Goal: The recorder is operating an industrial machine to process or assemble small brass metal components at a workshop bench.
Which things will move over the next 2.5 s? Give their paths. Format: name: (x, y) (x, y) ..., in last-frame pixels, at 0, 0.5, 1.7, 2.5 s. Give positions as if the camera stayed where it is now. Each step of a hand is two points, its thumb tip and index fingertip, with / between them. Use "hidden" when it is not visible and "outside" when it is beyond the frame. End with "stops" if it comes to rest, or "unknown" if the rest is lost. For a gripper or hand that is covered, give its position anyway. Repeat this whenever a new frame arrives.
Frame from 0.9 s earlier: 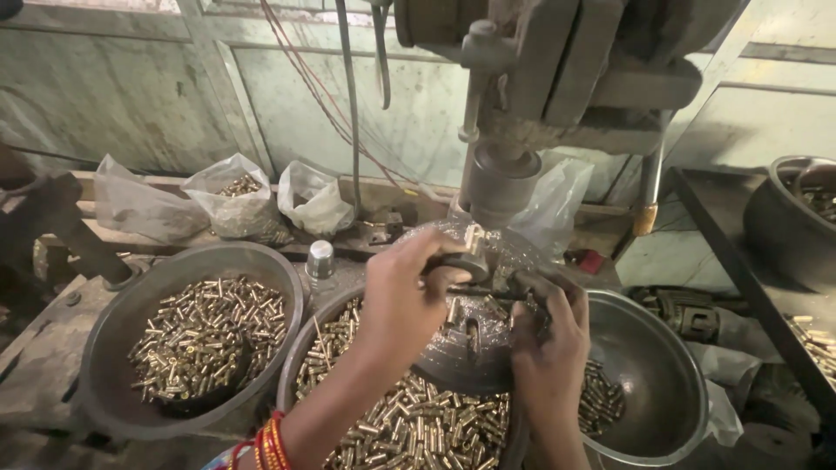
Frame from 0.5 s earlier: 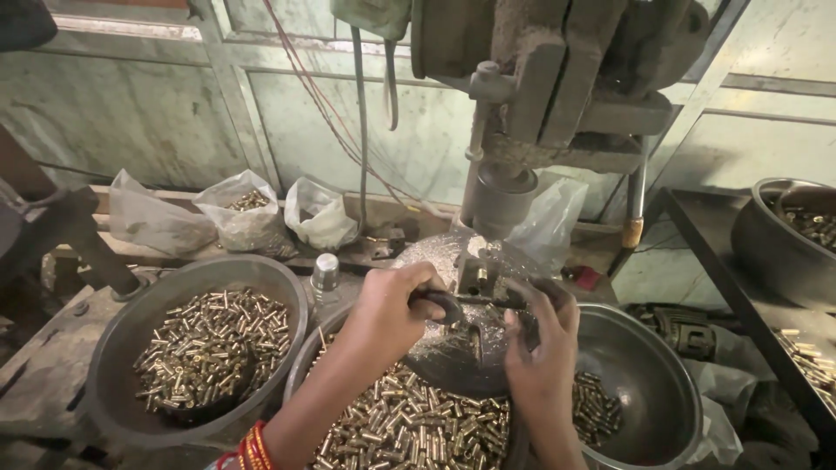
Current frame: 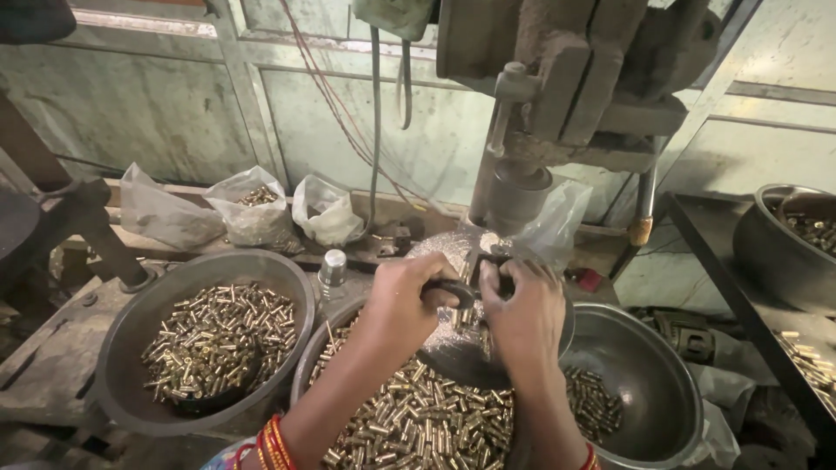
black curved clamp lever: (451, 289) (470, 296) (502, 288) (492, 310)
left hand: (445, 295)/(451, 285) (466, 301)/(476, 286) (479, 284)/(476, 264) (491, 312)/(471, 234)
right hand: (487, 268)/(501, 280) (495, 308)/(509, 289) (527, 318)/(531, 291) (631, 171)/(646, 151)

